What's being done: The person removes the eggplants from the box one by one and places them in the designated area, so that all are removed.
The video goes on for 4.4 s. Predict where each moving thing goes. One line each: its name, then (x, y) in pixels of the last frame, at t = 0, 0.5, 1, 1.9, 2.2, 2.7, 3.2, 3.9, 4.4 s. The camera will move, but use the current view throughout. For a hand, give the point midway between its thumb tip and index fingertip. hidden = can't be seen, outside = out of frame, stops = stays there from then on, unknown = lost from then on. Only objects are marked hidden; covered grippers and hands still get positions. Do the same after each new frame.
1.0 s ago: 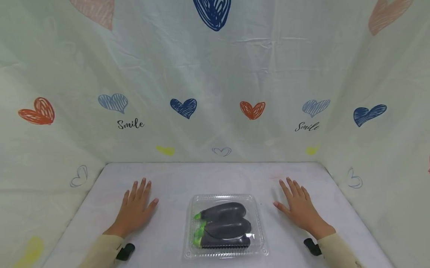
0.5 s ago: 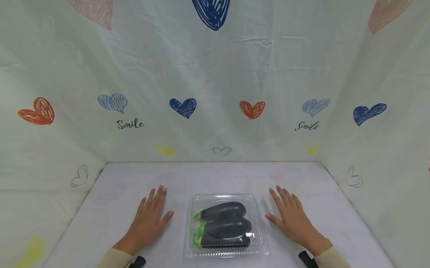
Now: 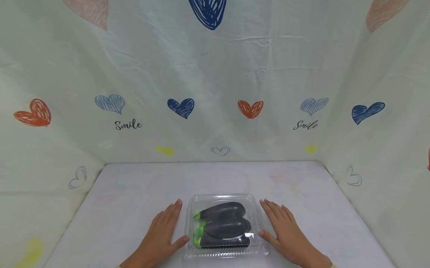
purple eggplant with lime stem: (222, 241) (222, 241) (222, 240) (223, 236) (223, 235) stops
left hand: (184, 220) (193, 235) (196, 237) (197, 233) (197, 232) (198, 231) (197, 230) stops
right hand: (257, 218) (250, 236) (248, 236) (249, 230) stops

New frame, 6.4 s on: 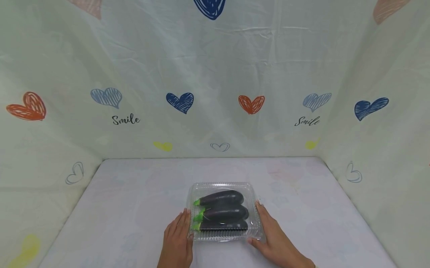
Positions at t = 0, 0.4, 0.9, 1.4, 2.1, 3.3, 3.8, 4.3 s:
left hand: (189, 227) (189, 227) (189, 227) (189, 228) (189, 229) (190, 229) (189, 226) (188, 218)
right hand: (249, 221) (250, 221) (252, 222) (253, 222) (255, 222) (258, 219) (258, 219) (259, 211)

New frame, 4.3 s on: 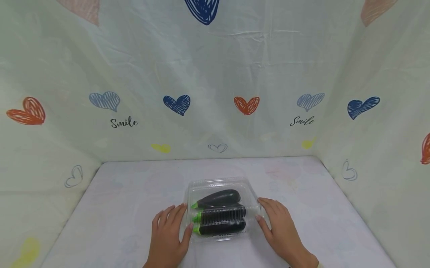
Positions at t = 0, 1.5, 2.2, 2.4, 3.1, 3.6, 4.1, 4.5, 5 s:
purple eggplant with lime stem: (220, 228) (220, 227) (221, 227) (220, 228) (221, 231) (222, 240) stops
purple eggplant with green stem: (221, 214) (221, 214) (221, 214) (221, 214) (221, 217) (223, 225) stops
left hand: (187, 218) (185, 195) (183, 208) (182, 209) (183, 214) (184, 221) stops
right hand: (256, 210) (255, 187) (251, 179) (251, 178) (249, 177) (247, 181) (246, 186) (243, 194) (233, 218)

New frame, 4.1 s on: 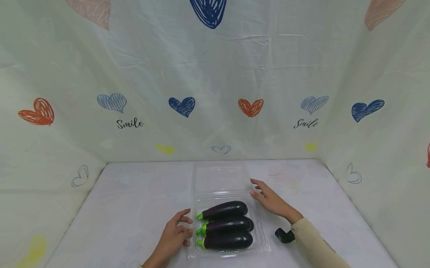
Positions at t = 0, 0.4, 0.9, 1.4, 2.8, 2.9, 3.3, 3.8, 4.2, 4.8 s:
purple eggplant with lime stem: (226, 240) (226, 240) (226, 240) (226, 240) (227, 238) (227, 236) (233, 220) (250, 198) (262, 185) (274, 175)
right hand: (250, 187) (246, 196) (237, 220) (235, 240) (236, 241) (237, 239) (246, 224) (262, 202) (274, 189) (285, 179)

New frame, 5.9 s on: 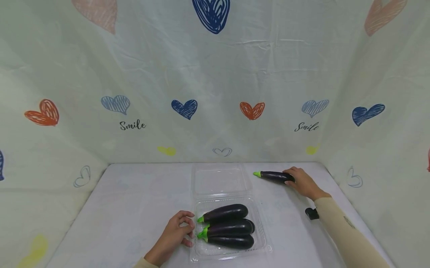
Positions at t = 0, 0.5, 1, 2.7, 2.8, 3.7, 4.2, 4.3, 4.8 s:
right hand: (284, 179) (283, 177) (281, 178) (237, 220) (236, 223) (235, 237) (235, 235) (235, 234) (242, 223)

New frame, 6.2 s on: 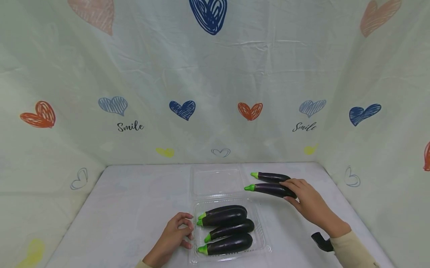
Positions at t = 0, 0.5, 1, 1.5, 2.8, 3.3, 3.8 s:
right hand: (283, 193) (289, 191) (289, 193) (286, 193) (282, 190) (262, 196) (239, 214)

